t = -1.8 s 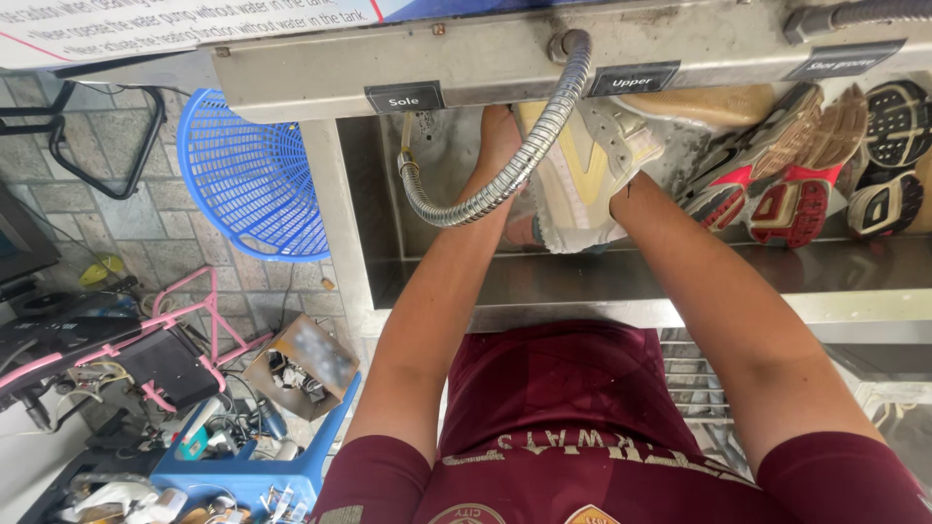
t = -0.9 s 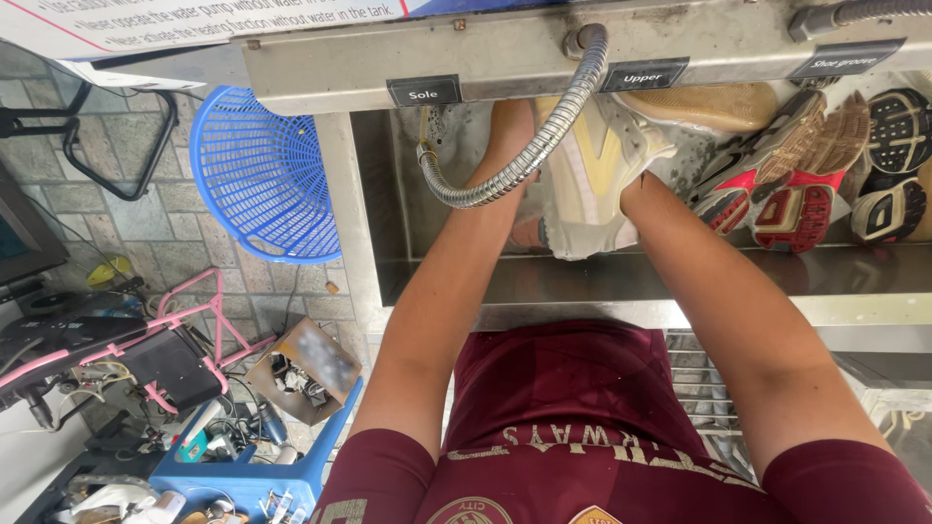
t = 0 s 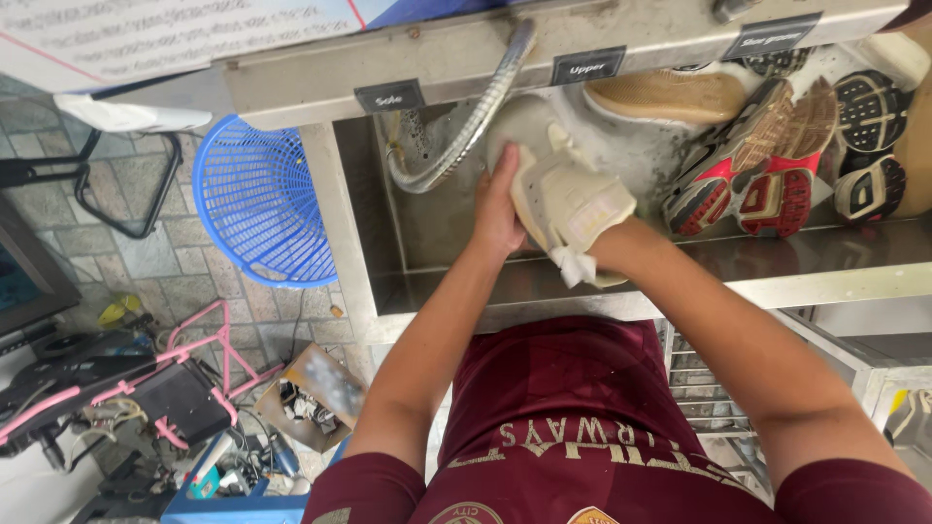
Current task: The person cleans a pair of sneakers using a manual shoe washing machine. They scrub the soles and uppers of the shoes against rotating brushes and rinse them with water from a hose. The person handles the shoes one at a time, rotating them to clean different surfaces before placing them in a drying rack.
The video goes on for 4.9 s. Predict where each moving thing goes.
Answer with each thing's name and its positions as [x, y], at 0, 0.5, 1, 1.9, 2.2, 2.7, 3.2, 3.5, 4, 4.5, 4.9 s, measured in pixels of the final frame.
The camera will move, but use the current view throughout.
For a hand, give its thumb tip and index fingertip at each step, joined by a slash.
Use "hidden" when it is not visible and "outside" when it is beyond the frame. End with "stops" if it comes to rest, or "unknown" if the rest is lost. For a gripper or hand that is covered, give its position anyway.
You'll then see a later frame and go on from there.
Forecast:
cream and yellow sneaker: [561, 189] [549, 202] [529, 169] [528, 166] [545, 145] [549, 129] [544, 152] [553, 165] [565, 190] [648, 183] [782, 208]
left hand: [508, 150]/[526, 141] [500, 122]/[544, 119] [474, 88]/[503, 83] [475, 120]/[489, 112] [512, 189]/[511, 171] [519, 133]/[514, 132] [515, 139]/[519, 127] [507, 116]/[514, 103] [513, 197]/[517, 172] [582, 310]/[610, 297] [637, 321]/[653, 314]
right hand: [559, 242]/[545, 222] [577, 244]/[575, 195] [538, 172]/[566, 122] [552, 181]/[572, 130] [559, 138]/[579, 94] [546, 167]/[588, 84] [545, 134]/[554, 100] [552, 109]/[546, 95] [589, 189]/[564, 146] [717, 191]/[628, 141] [804, 185]/[773, 146]

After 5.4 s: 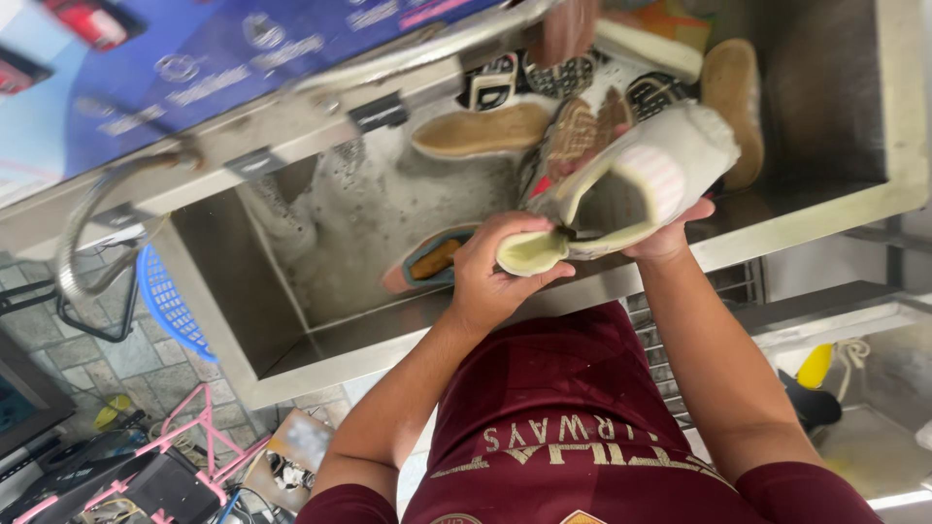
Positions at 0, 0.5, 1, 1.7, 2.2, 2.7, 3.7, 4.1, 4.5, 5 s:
cream and yellow sneaker: [633, 182] [644, 167] [592, 178] [396, 257] [340, 228] [324, 208] [264, 252] [254, 303] [320, 318] [410, 300]
left hand: [570, 269]/[532, 209] [656, 182]/[640, 129] [608, 170]/[596, 150] [329, 273]/[284, 219] [262, 248]/[267, 218] [243, 178]/[271, 153] [180, 243]/[229, 199] [159, 325]/[213, 240] [232, 354]/[271, 242] [317, 307]/[367, 237]
right hand: [718, 209]/[618, 127] [713, 141]/[634, 118] [638, 144]/[569, 141] [422, 285]/[397, 214] [359, 275]/[367, 229] [303, 269]/[322, 217] [310, 321]/[318, 252] [359, 348]/[356, 297] [403, 327]/[401, 307] [454, 331]/[433, 298]

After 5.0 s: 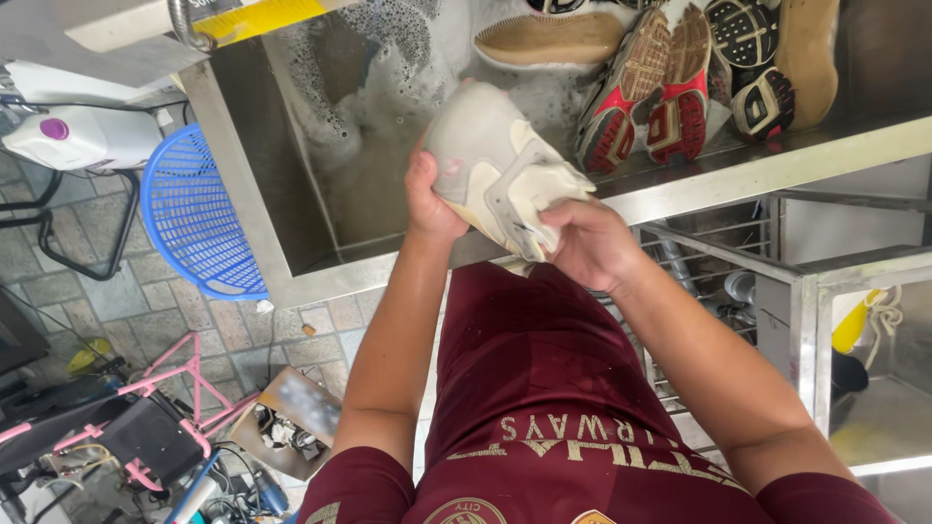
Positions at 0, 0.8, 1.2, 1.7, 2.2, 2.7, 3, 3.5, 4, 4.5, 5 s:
cream and yellow sneaker: [502, 172] [335, 142] [356, 97] [419, 79] [395, 88] [370, 96] [404, 143] [578, 178] [857, 243] [820, 195] [587, 152]
left hand: [413, 154]/[466, 98] [254, 124]/[307, 86] [299, 63]/[342, 53] [303, 6]/outside outside [312, 61]/[371, 62] [345, 116]/[398, 113] [544, 194]/[593, 107] [843, 280]/[918, 168] [851, 178]/[829, 106] [601, 91]/[554, 61]
right hand: [544, 212]/[519, 181] [356, 173]/[361, 140] [353, 104]/[360, 81] [338, 30]/[353, 9] [356, 3]/outside [363, 103]/[361, 62] [421, 159]/[420, 143] [601, 197]/[582, 173] [786, 278]/[870, 220] [802, 271]/[843, 239] [577, 211]/[626, 178]

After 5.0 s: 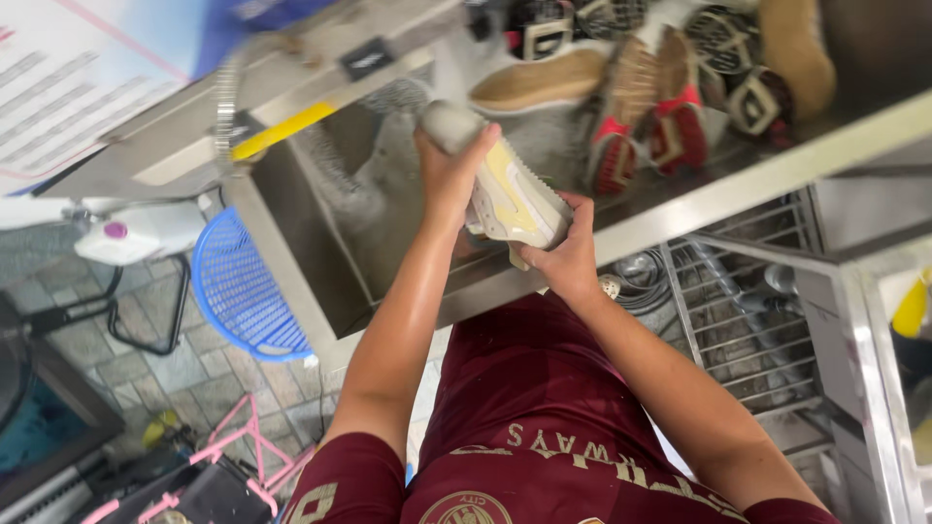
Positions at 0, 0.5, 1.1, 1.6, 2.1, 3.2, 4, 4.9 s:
cream and yellow sneaker: [507, 186] [413, 185] [372, 184] [406, 224] [417, 239] [544, 214] [775, 124] [790, 111]
left hand: [493, 128]/[446, 108] [381, 124]/[377, 111] [340, 137]/[307, 112] [380, 224]/[322, 160] [330, 224]/[340, 180] [439, 72]/[467, 108] [612, 64]/[615, 66] [468, 162]/[466, 162]
right hand: [518, 245]/[558, 197] [426, 235]/[463, 189] [405, 235]/[430, 183] [446, 241]/[477, 199] [459, 254]/[491, 205] [631, 300]/[621, 209] [823, 169]/[806, 149] [783, 114]/[781, 123]

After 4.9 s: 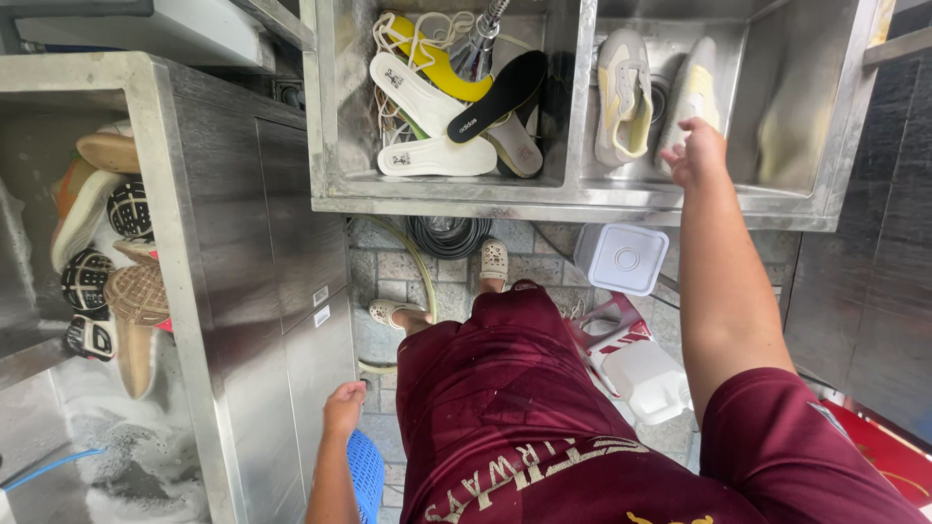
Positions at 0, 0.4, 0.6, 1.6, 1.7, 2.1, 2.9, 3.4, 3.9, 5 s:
cream and yellow sneaker: [690, 105] [694, 109] [756, 133] hidden hidden hidden hidden hidden hidden hidden
pink, blue and orange sneaker: [345, 470] [345, 470] [345, 470] [345, 470] [345, 470] [337, 474] [320, 501] outside outside outside
left hand: [366, 380]/[367, 375] [380, 378]/[379, 372] [378, 395]/[377, 387] [308, 517]/[296, 507] [346, 487]/[328, 472] [379, 494]/[332, 449] outside outside outside outside
right hand: [682, 116]/[689, 119] [682, 130]/[700, 127] [742, 148]/[760, 139] unknown

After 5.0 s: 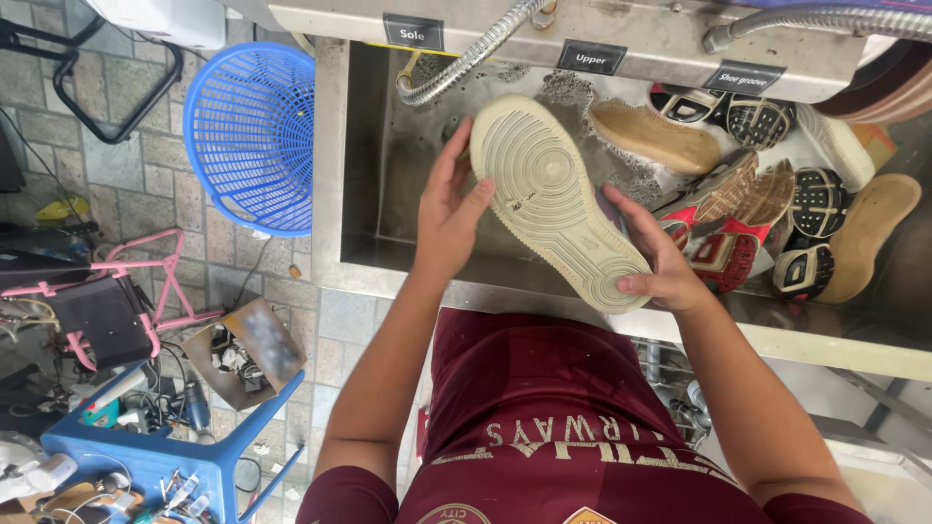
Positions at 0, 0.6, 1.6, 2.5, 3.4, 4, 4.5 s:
pink, blue and orange sneaker: [556, 204] [575, 180] [572, 181] [571, 182] [583, 178] [563, 176] [528, 180]
left hand: [494, 182]/[470, 121] [518, 179]/[514, 167] [514, 182]/[513, 181] [516, 182]/[509, 173] [532, 174]/[527, 164] [522, 189]/[515, 179] [481, 165]/[476, 152]
right hand: [621, 286]/[608, 189] [617, 281]/[630, 184] [613, 276]/[629, 188] [604, 274]/[628, 197] [609, 273]/[638, 205] [583, 276]/[615, 213] [546, 279]/[584, 221]

